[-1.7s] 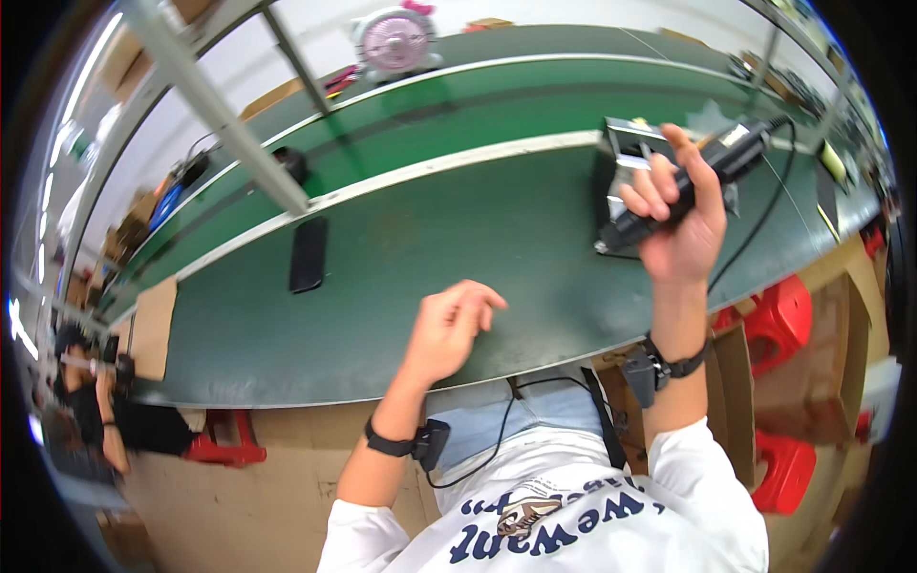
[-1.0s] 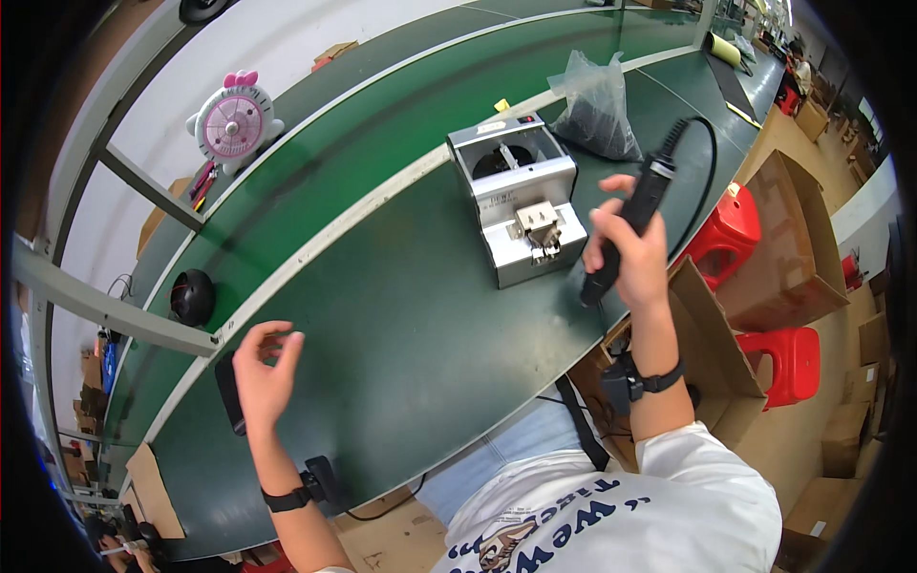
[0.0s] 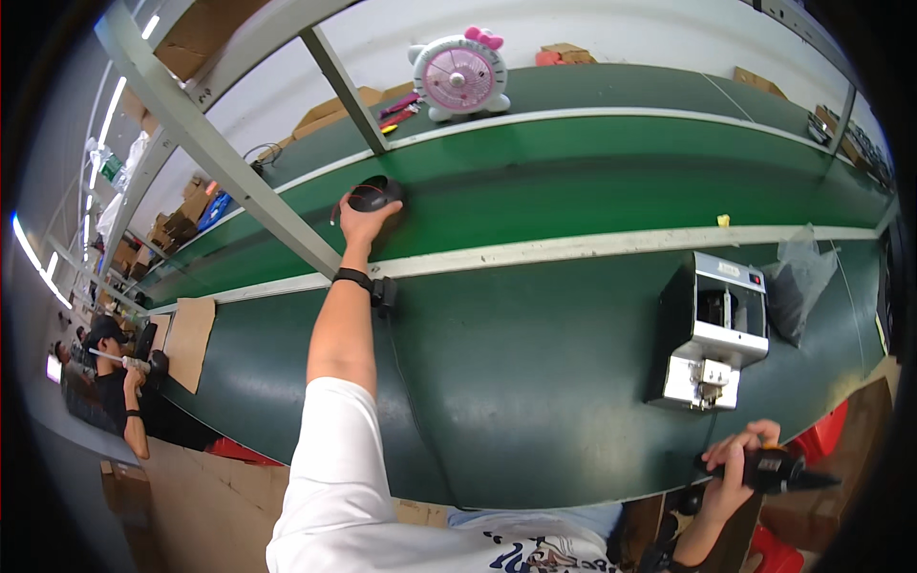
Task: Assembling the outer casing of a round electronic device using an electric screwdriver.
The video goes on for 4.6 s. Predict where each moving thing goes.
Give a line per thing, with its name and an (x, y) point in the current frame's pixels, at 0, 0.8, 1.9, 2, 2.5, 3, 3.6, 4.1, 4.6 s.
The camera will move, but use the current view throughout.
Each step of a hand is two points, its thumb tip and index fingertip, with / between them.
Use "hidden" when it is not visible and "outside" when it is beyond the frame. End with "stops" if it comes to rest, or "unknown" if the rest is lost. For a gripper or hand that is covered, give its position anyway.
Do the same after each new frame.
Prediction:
black electric screwdriver: (759, 468) (688, 437) (774, 425) (807, 425) (787, 364) (651, 335) (592, 292) (583, 293) (612, 315)
round black casing with red wires: (375, 198) (609, 414) (462, 339) (462, 339) (462, 338) (492, 346) (491, 355) (493, 361) (506, 356)
left hand: (391, 206)/(345, 196) (533, 457)/(555, 349) (406, 364)/(467, 318) unknown
right hand: (734, 439)/(755, 419) (686, 399)/(669, 375) (746, 402)/(763, 389) (795, 390)/(805, 369) (777, 341)/(781, 314) (622, 301)/(591, 234) (546, 297)/(547, 250) (503, 311)/(519, 272) (566, 311)/(549, 280)

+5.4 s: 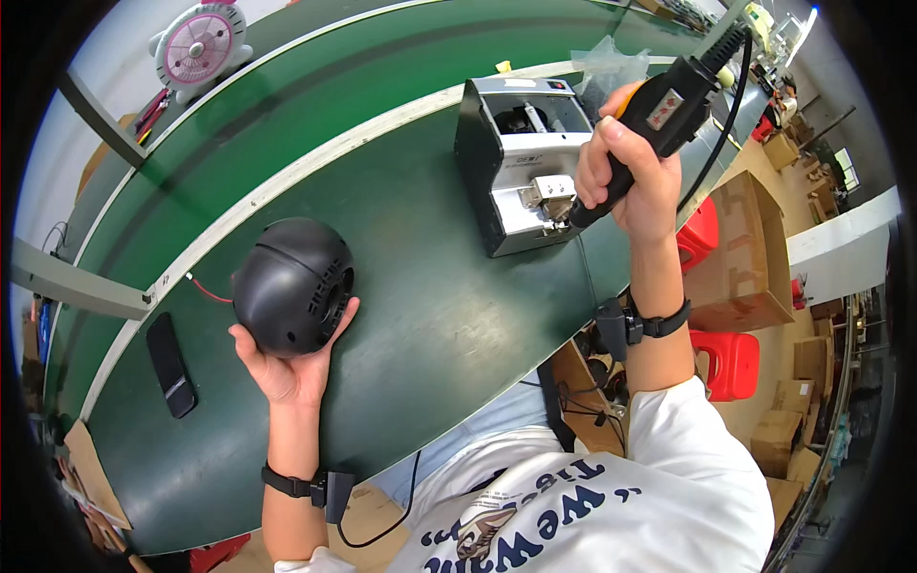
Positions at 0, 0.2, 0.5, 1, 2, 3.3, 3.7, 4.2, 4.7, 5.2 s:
black electric screwdriver: (648, 132) (656, 142) (416, 100) (263, 175) (168, 295) (618, 106) (579, 81) (564, 37) (542, 40) (571, 44)
round black casing with red wires: (294, 286) (300, 286) (297, 287) (293, 287) (290, 304) (299, 289) (317, 287) (338, 297) stops
left hand: (227, 326)/(274, 264) (235, 325)/(285, 257) (244, 322)/(295, 256) (245, 317)/(291, 254) (247, 321)/(289, 264) (233, 336)/(286, 269) (295, 332)/(279, 271) (336, 382)/(225, 276) (435, 232)/(380, 178) (325, 175)/(252, 118)
right hand: (617, 122)/(611, 103) (656, 110)/(617, 75) outside (222, 157)/(190, 132) (141, 344)/(159, 258) (744, 1)/outside outside outside/(641, 18) outside/(621, 15) outside/(655, 14)

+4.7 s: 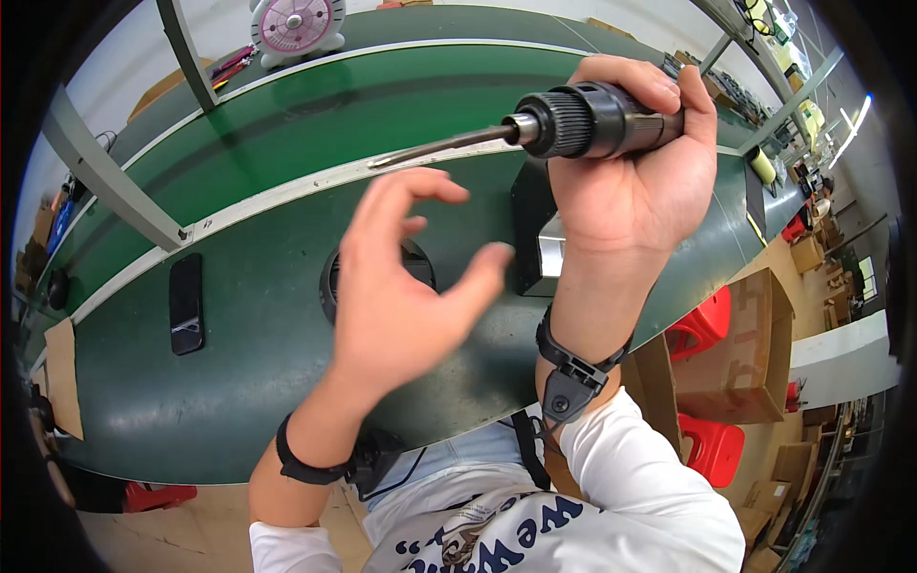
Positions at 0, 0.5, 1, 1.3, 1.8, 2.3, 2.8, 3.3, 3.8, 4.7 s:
black electric screwdriver: (613, 120) (635, 129) (665, 129) (702, 195) (696, 215) (681, 213) (493, 138) (450, 139) (396, 162) (651, 154)
round black casing with red wires: (377, 286) (377, 286) (377, 286) (388, 287) (327, 277) (352, 282) (346, 277) (348, 279) (350, 292) (347, 283)
left hand: (489, 252)/(458, 194) (402, 179)/(351, 106) (325, 318)/(298, 194) (378, 346)/(384, 217) (290, 338)/(314, 253) (322, 348)/(324, 258) (356, 356)/(316, 230) (361, 354)/(314, 233) (343, 371)/(339, 251) (330, 356)/(319, 245)
right hand: (690, 74)/(676, 113) (723, 88)/(702, 116) (746, 105)/(733, 120) (747, 142)/(716, 118) (660, 190)/(663, 187) (725, 176)/(676, 126) (607, 36)/outside (516, 37)/(399, 30) (452, 74)/(357, 83) (753, 116)/(661, 28)

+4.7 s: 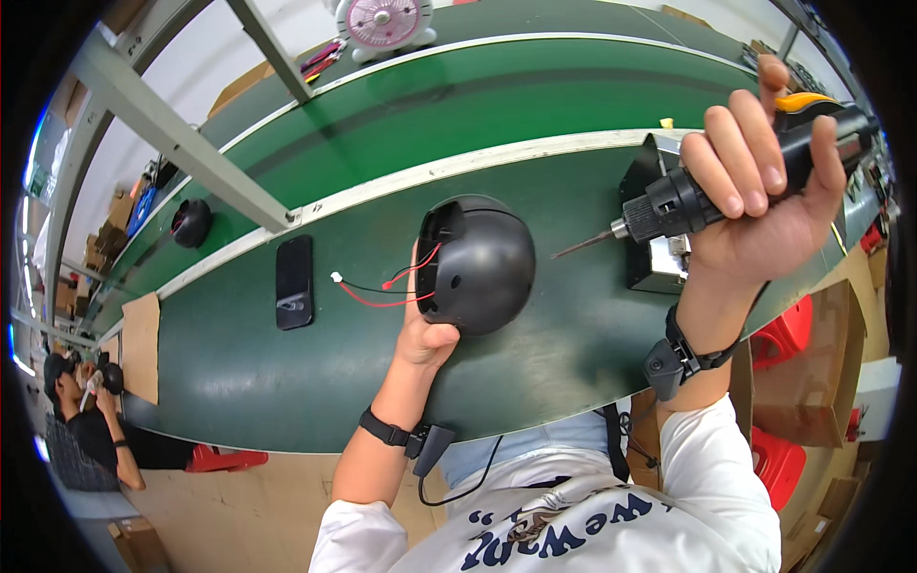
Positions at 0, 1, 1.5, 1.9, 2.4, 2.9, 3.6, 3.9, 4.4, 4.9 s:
black electric screwdriver: (759, 169) (687, 353) (716, 428) (695, 421) (679, 426) (705, 424) (761, 374) (760, 323) (735, 329) (684, 291)
round black casing with red wires: (476, 266) (650, 424) (707, 442) (691, 436) (677, 454) (689, 450) hidden hidden hidden hidden
round black casing with red wires: (191, 223) (191, 223) (191, 223) (191, 223) (191, 223) (191, 223) (191, 223) (191, 223) (289, 154) (413, 153)
left hand: (458, 335)/(441, 229) (541, 459)/(580, 339) (559, 400)/(605, 354) (544, 389)/(595, 345) (536, 382)/(576, 341) (565, 383)/(608, 342) (528, 374)/(544, 336) (334, 178)/(305, 169) (318, 139)/(259, 172) (451, 193)/(360, 135)
right hand: (834, 141)/(762, 56) (675, 419)/(661, 377) (701, 444)/(720, 429) (685, 437)/(703, 424) (671, 436)/(688, 425) (697, 435)/(701, 425) (770, 366)/(763, 345) (751, 305)/(750, 280) (708, 308)/(719, 294) (634, 296)/(648, 250)

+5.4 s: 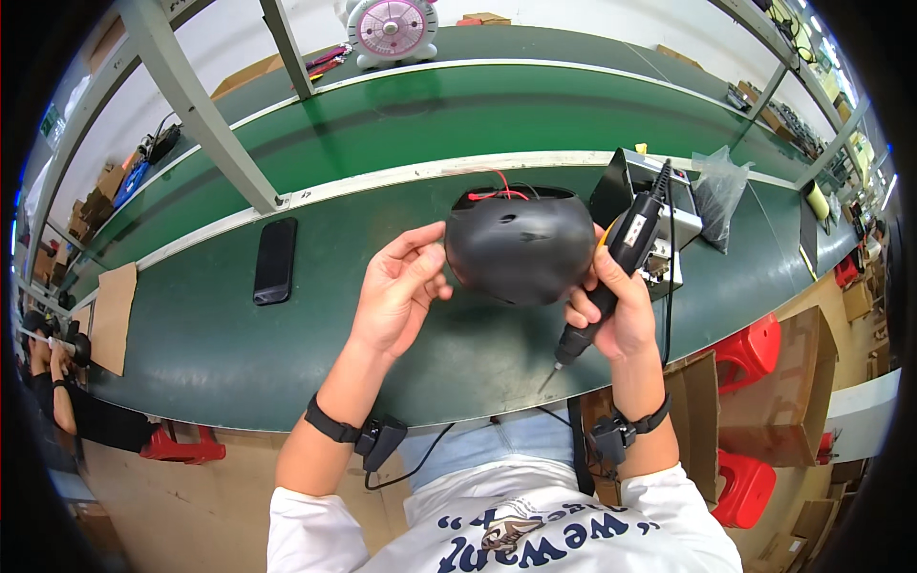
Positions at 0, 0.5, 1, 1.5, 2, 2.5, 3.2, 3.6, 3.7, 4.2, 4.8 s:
black electric screwdriver: (613, 272) (598, 260) (739, 272) (752, 234) (727, 213) (612, 125) (585, 122) (570, 135) (571, 137) (635, 172) (649, 161)
round black casing with red wires: (520, 245) (520, 254) (475, 243) (450, 261) (471, 261) (468, 263) (460, 260) (468, 270) (470, 271) (492, 288) (485, 298)
left hand: (438, 255)/(449, 221) (426, 255)/(504, 206) (374, 245)/(468, 217) (382, 269)/(435, 233) (421, 260)/(462, 237) (416, 260)/(460, 243) (401, 256)/(461, 236) (411, 266)/(463, 241) (413, 268)/(463, 242) (471, 320)/(464, 228) (404, 263)/(402, 222)
right hand: (603, 252)/(583, 226) (593, 239)/(574, 245) (713, 253)/(728, 236) (731, 208)/(734, 207) (743, 179)/(715, 148) (611, 84)/(572, 60) (549, 114)/(543, 91) (518, 147)/(540, 130) (519, 145)/(541, 132) (692, 136)/(659, 73) (748, 119)/(708, 49)

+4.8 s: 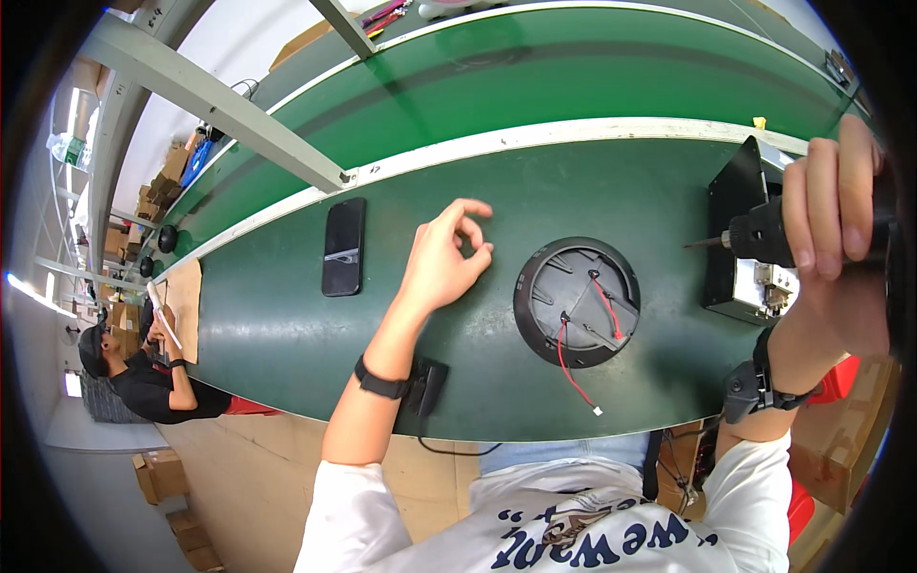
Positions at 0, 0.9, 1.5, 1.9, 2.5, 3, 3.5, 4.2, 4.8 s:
black electric screwdriver: (817, 229) hidden (877, 291) (852, 278) (731, 221) (726, 224) (704, 221) (632, 204) (661, 201)
round black casing with red wires: (577, 302) (554, 288) (496, 248) (522, 244) (538, 252) (540, 252) (535, 249) (529, 267) (530, 261)
left hand: (486, 257)/(484, 207) (531, 364)/(540, 216) (426, 284)/(490, 218) (475, 280)/(524, 222) (495, 300)/(521, 229) (493, 294)/(526, 233) (481, 289)/(524, 228) (456, 301)/(519, 230) (458, 292)/(524, 227)

